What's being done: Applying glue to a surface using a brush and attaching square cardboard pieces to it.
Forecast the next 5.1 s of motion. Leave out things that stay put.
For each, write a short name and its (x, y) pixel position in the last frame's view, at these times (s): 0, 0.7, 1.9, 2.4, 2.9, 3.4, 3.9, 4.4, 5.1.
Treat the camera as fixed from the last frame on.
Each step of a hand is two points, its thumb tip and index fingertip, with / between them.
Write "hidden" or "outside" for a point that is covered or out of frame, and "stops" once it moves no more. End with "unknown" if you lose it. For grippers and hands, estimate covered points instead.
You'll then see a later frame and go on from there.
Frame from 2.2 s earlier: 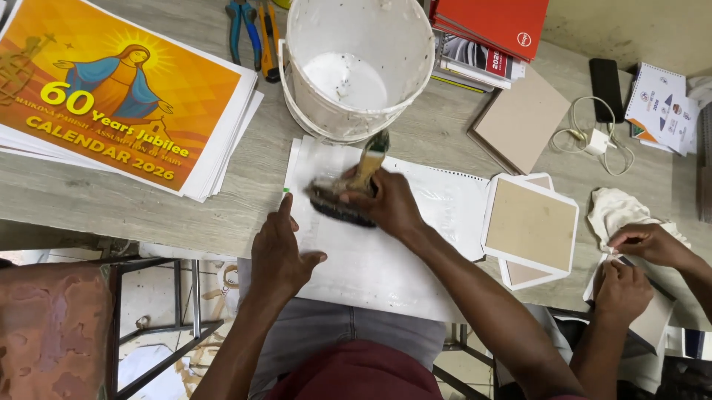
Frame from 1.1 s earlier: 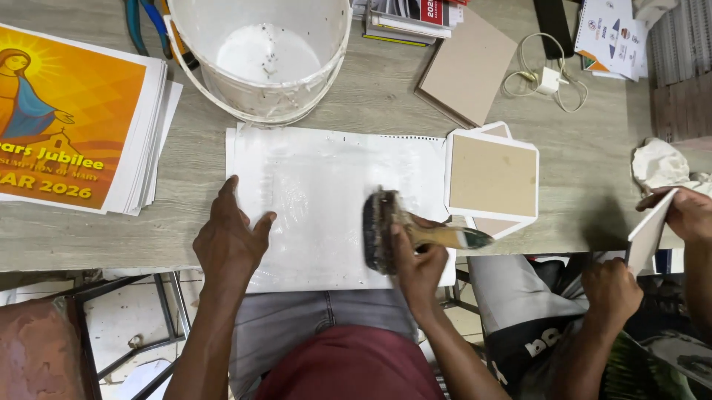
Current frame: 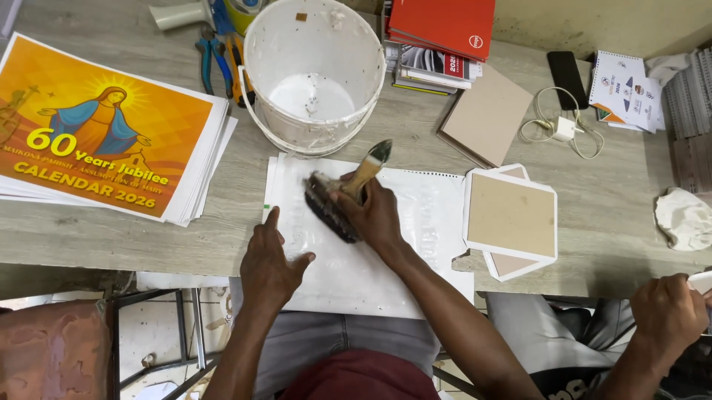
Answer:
wide glue brush with wooden handle: (345, 196) (432, 197) (355, 153) stops
brown cardboard piece: (487, 113) (487, 113) (512, 100) (388, 252) (367, 244) (364, 239) stops
left hand: (307, 258)/(271, 211) (303, 242)/(277, 208) (303, 238)/(276, 203) (302, 251)/(293, 215) (302, 253)/(307, 226) (303, 249)/(309, 220) stops
right hand: (328, 197)/(347, 191) (417, 200)/(431, 213) (511, 129)/(513, 116) (446, 252)/(456, 238) (419, 243)/(429, 236) (417, 251)/(420, 229) (415, 254)/(416, 233) stops

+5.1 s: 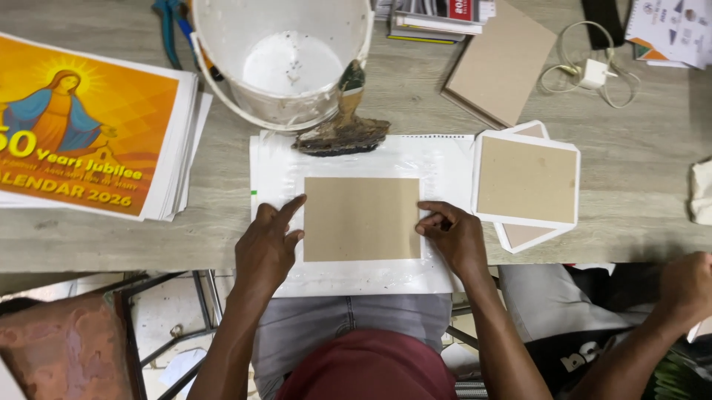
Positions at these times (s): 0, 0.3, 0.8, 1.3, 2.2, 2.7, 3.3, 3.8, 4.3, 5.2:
brown cardboard piece: (362, 219) (362, 220) (361, 218) (361, 218) (360, 219) (361, 216) (361, 220) (359, 222) (361, 223) (543, 202)
left hand: (298, 233)/(301, 202) (299, 232)/(301, 201) (297, 233)/(300, 202) (296, 233)/(299, 201) (296, 233)/(303, 206) (348, 232)/(350, 205) (339, 271)/(348, 251) (341, 266)/(347, 250) (330, 269)/(331, 250) (340, 286)/(339, 269)
right hand: (417, 231)/(417, 208) (418, 231)/(417, 208) (416, 232)/(416, 209) (415, 229)/(416, 208) (416, 231)/(412, 214) (363, 244)/(364, 230) (355, 268)/(356, 261) (358, 267)/(357, 259) (345, 269)/(340, 261) (588, 241)/(585, 247)

